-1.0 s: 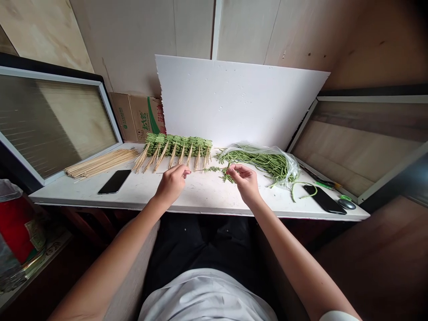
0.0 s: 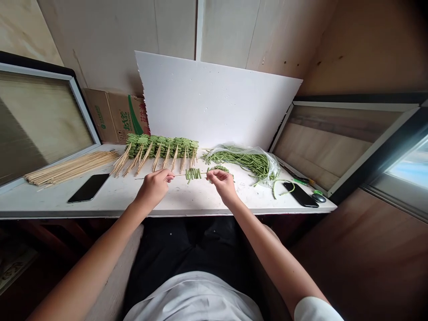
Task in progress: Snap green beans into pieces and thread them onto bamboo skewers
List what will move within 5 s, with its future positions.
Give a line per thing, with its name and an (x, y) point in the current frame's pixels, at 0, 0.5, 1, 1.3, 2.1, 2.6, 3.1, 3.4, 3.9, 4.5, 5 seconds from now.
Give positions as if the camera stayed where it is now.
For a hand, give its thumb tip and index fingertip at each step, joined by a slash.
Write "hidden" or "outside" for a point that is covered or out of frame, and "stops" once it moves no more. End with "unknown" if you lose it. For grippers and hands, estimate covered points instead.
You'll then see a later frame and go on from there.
bamboo skewer with green bean pieces: (189, 175) (189, 177) (196, 174) (198, 172) (208, 176) (205, 169) (206, 171) (208, 171) (205, 172) (203, 172) (198, 171)
left hand: (163, 180)/(173, 180) (167, 183)/(175, 185) (181, 181)/(181, 185) (182, 180)/(180, 179) (186, 190)/(194, 187) (184, 181)/(186, 178) (183, 185)/(187, 183) (183, 185)/(187, 183) (182, 182)/(186, 183) (180, 179)/(183, 182) (178, 178)/(180, 180)
right hand: (207, 172)/(207, 176) (206, 176)/(207, 178) (214, 167)/(214, 170) (217, 165)/(217, 167) (227, 164)/(227, 167) (226, 161)/(227, 163) (227, 161)/(227, 162) (226, 164)/(226, 163) (224, 167)/(225, 167) (219, 169)/(220, 168) (211, 171)/(213, 173)

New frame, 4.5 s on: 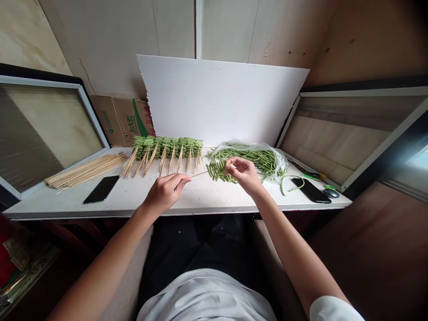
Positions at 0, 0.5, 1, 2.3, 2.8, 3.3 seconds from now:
bamboo skewer with green bean pieces: (209, 171) (204, 170) (186, 176) (178, 182) stops
left hand: (186, 179)/(190, 182) (184, 178)/(186, 180) (169, 180)/(172, 183) (166, 188)/(164, 191) stops
right hand: (224, 168)/(225, 167) (217, 170)/(218, 172) (230, 172)/(231, 174) (257, 165)/(255, 154) (258, 162)/(255, 161) (254, 157)/(251, 155)

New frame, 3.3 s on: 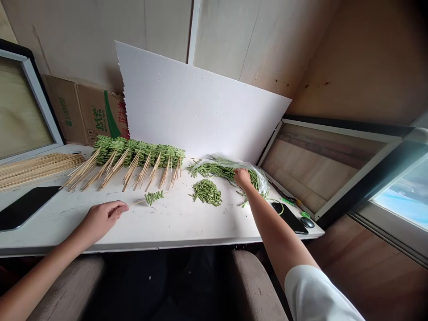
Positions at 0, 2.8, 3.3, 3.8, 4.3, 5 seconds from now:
right hand: (236, 175)/(234, 172) (209, 178)/(212, 176) (219, 170)/(219, 171) (221, 169)/(221, 171) unknown

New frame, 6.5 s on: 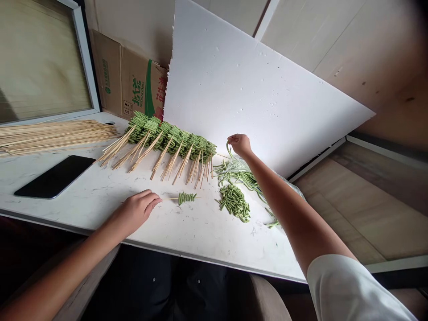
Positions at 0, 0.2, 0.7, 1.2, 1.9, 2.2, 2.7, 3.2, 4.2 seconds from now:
long green bean: (233, 160) (231, 157) (233, 159) (232, 156) (225, 140) (215, 109) (210, 79) (170, 94) (158, 139)
left hand: (159, 199)/(158, 205) (158, 199)/(156, 204) (216, 156)/(215, 155) (231, 148)/(227, 151) (213, 110)/(211, 118) (188, 65)/(192, 74) outside outside unknown
right hand: (230, 139)/(227, 141) (228, 140)/(226, 142) (231, 146)/(228, 145) (230, 157)/(230, 148) (238, 162)/(237, 164) (239, 163)/(238, 166) (206, 151)/(206, 150) (193, 155)/(147, 181) (251, 219)/(235, 212)

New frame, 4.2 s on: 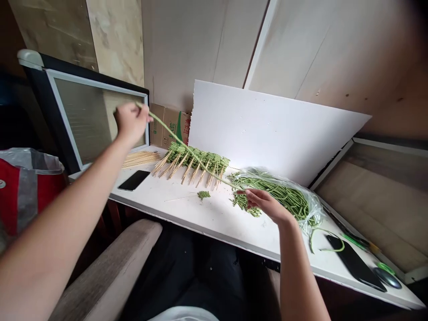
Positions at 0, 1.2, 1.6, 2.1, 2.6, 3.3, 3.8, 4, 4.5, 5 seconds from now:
long green bean: (189, 151) (184, 200) (185, 200) (180, 201) (175, 208) (170, 204) (171, 210) (173, 209) (182, 195) (183, 194)
right hand: (245, 192)/(239, 195) (245, 197)/(242, 199) (237, 208)/(235, 204) (239, 204)/(240, 202) (231, 206)/(232, 210) (226, 209)/(226, 211) (229, 207)/(227, 211) (232, 207)/(230, 215) (232, 210)/(229, 216) (255, 194)/(253, 194)

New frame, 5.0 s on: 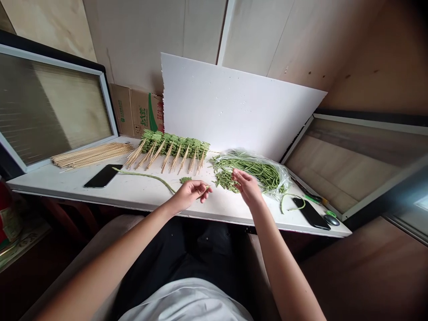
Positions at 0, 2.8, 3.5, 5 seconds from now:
long green bean: (162, 181) (155, 168) (155, 175) (151, 185)
left hand: (210, 186)/(211, 193) (198, 174)/(198, 180) (206, 181)/(202, 175) (203, 192)/(205, 200)
right hand: (234, 171)/(233, 172) (220, 156)/(224, 158) (201, 185)/(203, 184) (206, 189)/(205, 193)

